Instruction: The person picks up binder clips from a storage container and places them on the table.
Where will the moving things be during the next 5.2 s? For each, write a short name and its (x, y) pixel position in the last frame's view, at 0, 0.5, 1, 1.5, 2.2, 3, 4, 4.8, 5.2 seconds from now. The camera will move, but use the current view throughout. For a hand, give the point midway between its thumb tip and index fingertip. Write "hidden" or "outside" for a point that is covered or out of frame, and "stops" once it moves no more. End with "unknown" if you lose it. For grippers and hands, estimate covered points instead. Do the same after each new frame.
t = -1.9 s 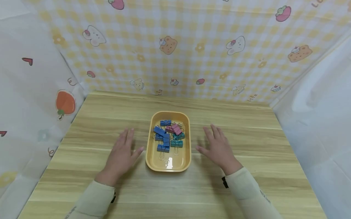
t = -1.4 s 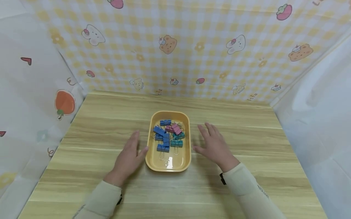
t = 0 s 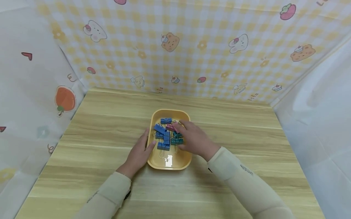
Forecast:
blue binder clip: (167, 137) (167, 137) (167, 137) (166, 139) hidden hidden (166, 134) (185, 118) (193, 117)
right hand: (173, 136) (166, 136) (162, 139) (162, 140) (163, 137) (163, 141) (164, 133) (182, 118) (191, 118)

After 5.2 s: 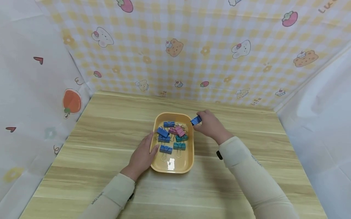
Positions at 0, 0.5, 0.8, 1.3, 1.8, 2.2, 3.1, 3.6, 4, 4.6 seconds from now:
blue binder clip: (196, 120) (201, 124) (202, 129) (200, 134) (198, 137) stops
right hand: (194, 121) (200, 124) (200, 129) (199, 134) (198, 139) (197, 140) (196, 142) (196, 142) (196, 141) (194, 131)

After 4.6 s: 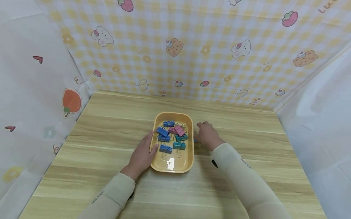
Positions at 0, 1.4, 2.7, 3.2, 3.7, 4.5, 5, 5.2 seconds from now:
right hand: (194, 130) (181, 133) (173, 146) stops

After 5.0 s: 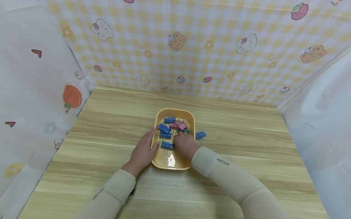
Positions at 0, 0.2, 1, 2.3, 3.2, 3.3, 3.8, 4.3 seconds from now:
teal binder clip: hidden hidden hidden (181, 135) (192, 130) (193, 130) (199, 130) (207, 129)
right hand: (176, 143) (175, 144) (177, 144) (178, 136) (189, 131) (191, 131) (197, 130) (205, 130)

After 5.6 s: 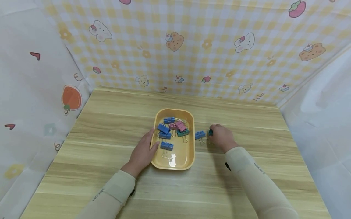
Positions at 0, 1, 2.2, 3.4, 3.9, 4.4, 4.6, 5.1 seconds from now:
right hand: (209, 134) (209, 137) (209, 137) (208, 132) (206, 126) (203, 123) (201, 123) (194, 125)

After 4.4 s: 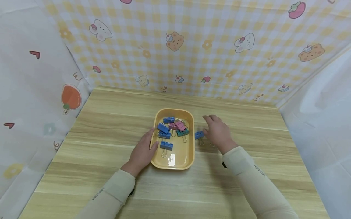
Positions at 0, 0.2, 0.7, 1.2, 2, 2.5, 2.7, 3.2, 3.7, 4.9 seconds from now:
right hand: (203, 123) (201, 123) (194, 125) (186, 128) (171, 142) (166, 148) (165, 149) (162, 151) (160, 150) (159, 149)

